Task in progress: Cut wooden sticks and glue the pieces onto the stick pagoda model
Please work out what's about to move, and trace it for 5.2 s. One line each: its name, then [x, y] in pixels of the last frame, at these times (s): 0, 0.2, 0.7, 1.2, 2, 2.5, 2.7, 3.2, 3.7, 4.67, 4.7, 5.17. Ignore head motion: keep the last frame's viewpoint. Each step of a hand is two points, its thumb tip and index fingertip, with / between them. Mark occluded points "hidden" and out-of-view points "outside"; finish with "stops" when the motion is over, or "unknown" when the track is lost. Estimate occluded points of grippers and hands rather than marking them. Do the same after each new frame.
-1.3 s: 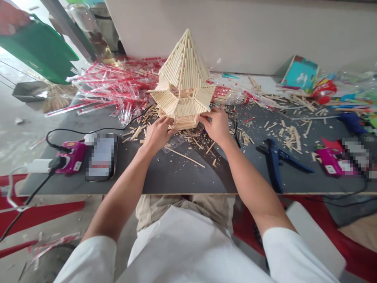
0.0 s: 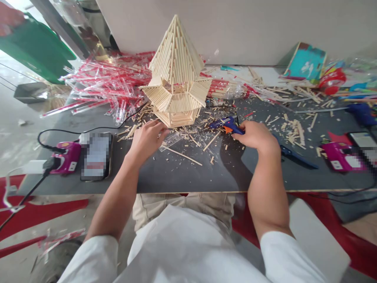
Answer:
long thin wooden stick: [183, 156] [183, 156] [177, 153] [177, 160] [175, 163] stops
short wooden stick: [211, 141] [211, 141] [211, 141] [211, 141] [203, 143] [173, 139] [174, 138] [175, 135] [175, 135] [172, 138] stops
left hand: [168, 132]/[167, 131] [165, 130]/[164, 129] [163, 140]/[167, 135] [166, 137]/[168, 136] [186, 149]/[185, 151] [168, 128]/[171, 132] [169, 129]/[170, 131] [166, 129]/[168, 130] [167, 125]/[169, 128] [173, 123]/[168, 130] stops
right hand: [233, 136]/[237, 135] [234, 135]/[239, 129] [184, 158]/[186, 155] [194, 164]/[195, 167] [208, 143]/[204, 143] [169, 127]/[173, 136] [173, 125]/[172, 132] [172, 125]/[170, 130] [172, 125]/[169, 127] [171, 125]/[168, 130] [171, 124]/[168, 130] [172, 127]/[173, 132]

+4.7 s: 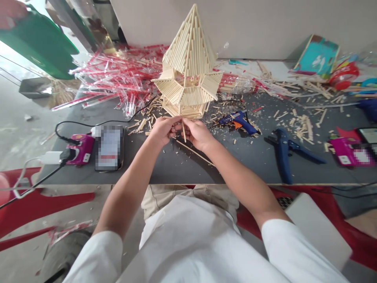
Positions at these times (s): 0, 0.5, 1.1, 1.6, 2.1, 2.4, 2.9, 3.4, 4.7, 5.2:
short wooden stick: [184, 130] [184, 130] [185, 129] [184, 131] [184, 129] [184, 129] [184, 129] [184, 128] [196, 126] [199, 128]
left hand: [183, 117]/[179, 123] [184, 117]/[178, 122] [180, 115]/[177, 120] [177, 114]/[179, 114] [178, 114]/[179, 114] [178, 114]/[179, 114] [178, 115]/[179, 114] [179, 115]/[179, 113] [195, 124]/[196, 129] [200, 124]/[198, 131]
right hand: [181, 118]/[178, 123] [182, 120]/[183, 126] [182, 118]/[183, 123] [180, 121]/[182, 123] [183, 122]/[186, 123] [182, 121]/[186, 122] [181, 120]/[185, 120] [180, 119]/[186, 121] [199, 131]/[198, 130] [200, 131]/[200, 131]

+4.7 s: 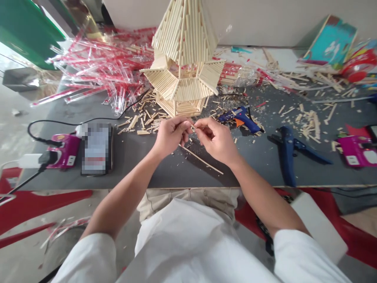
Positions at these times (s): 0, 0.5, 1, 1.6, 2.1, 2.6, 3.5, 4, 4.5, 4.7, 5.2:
short wooden stick: [192, 126] [195, 127] [195, 129] [196, 131] [197, 129] [198, 126] [198, 129] [199, 132] [201, 135] [197, 133] [194, 134]
dark blue cutting pliers: [291, 146] [291, 146] [291, 146] [291, 146] [291, 146] [291, 146] [290, 146] [307, 153] [224, 153] [212, 145] [206, 142]
left hand: [191, 122]/[193, 128] [197, 123]/[195, 130] [199, 124]/[196, 132] [201, 126]/[196, 134] [196, 121]/[200, 128] [204, 130]/[202, 131] [201, 131]/[200, 138] [200, 134]/[201, 143] [202, 137]/[200, 146] [198, 135]/[197, 145] [193, 134]/[194, 145]
right hand: [195, 131]/[195, 130] [196, 131]/[197, 131] [198, 133]/[198, 133] [199, 134]/[199, 134] [200, 135]/[206, 127] [202, 132]/[209, 127] [265, 143]/[294, 124] [308, 158]/[318, 155] [229, 158]/[227, 166] [217, 149]/[210, 155] [211, 152]/[210, 162]

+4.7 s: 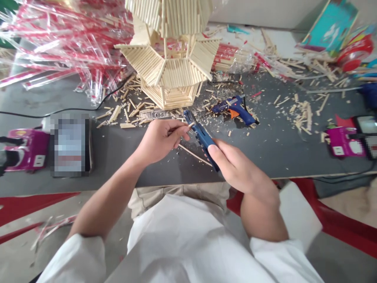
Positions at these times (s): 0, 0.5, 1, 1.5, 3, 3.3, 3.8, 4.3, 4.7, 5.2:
short wooden stick: [188, 127] [184, 128] [183, 127] [183, 127] [164, 143] [163, 144] [163, 144] [167, 124] [171, 122] [170, 127]
dark blue cutting pliers: [204, 139] [197, 136] [194, 137] [194, 138] [189, 156] [187, 155] [204, 150] [258, 144] [262, 149] [266, 148]
left hand: [189, 129]/[188, 140] [183, 127]/[184, 139] [181, 128]/[184, 138] [181, 128]/[183, 139] [174, 152]/[177, 156] [173, 155]/[177, 158] [164, 145]/[164, 148] [167, 126]/[167, 124] [169, 126]/[171, 120] [171, 129]/[171, 120]
right hand: [210, 144]/[202, 151] [203, 148]/[202, 159] [201, 148]/[199, 157] [200, 149]/[196, 154] [192, 154]/[206, 173] [191, 156]/[207, 174] [211, 155]/[227, 170] [254, 155]/[264, 157] [256, 157]/[271, 154] [259, 155]/[278, 151]

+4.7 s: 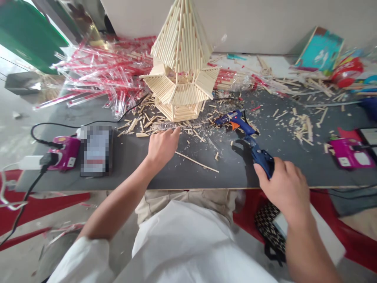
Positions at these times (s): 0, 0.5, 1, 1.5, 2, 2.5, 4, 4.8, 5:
dark blue cutting pliers: [262, 157] [266, 156] [272, 154] [273, 153] [274, 152] [277, 153] stops
left hand: [177, 135]/[179, 131] [178, 138]/[179, 131] [179, 136]/[178, 130] [178, 136]/[177, 132] [178, 137]/[177, 133] [178, 137]/[176, 128] [184, 135]/[185, 131] [187, 138]/[185, 132] [182, 132]/[181, 124]
right hand: [257, 165]/[272, 163] [261, 164]/[280, 161] [266, 160]/[289, 157] [267, 160]/[291, 156] [268, 160]/[291, 153] [270, 157]/[295, 151] [183, 134]/[187, 127] [190, 127]/[190, 129] [190, 128]/[190, 128]

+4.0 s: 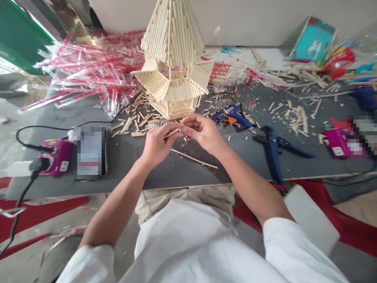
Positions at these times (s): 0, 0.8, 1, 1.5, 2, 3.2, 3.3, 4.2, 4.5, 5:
short wooden stick: [176, 130] [177, 131] [176, 129] [180, 129] [179, 130] [179, 129] [180, 130] [186, 123] [185, 128] [186, 124]
left hand: [181, 132]/[182, 128] [184, 135]/[182, 129] [178, 129]/[177, 122] [182, 132]/[184, 130] [183, 132]/[182, 131] [182, 132]/[181, 131] [181, 133]/[180, 132] [187, 128]/[186, 127] [186, 133]/[185, 128] [189, 128]/[185, 123]
right hand: [180, 131]/[183, 124] [186, 123]/[186, 126] [186, 124]/[186, 124] [184, 126]/[185, 126] [181, 129]/[185, 128] [182, 128]/[185, 133] [182, 127]/[186, 134] [190, 126]/[186, 126] [188, 127]/[187, 128] [190, 125]/[191, 125]

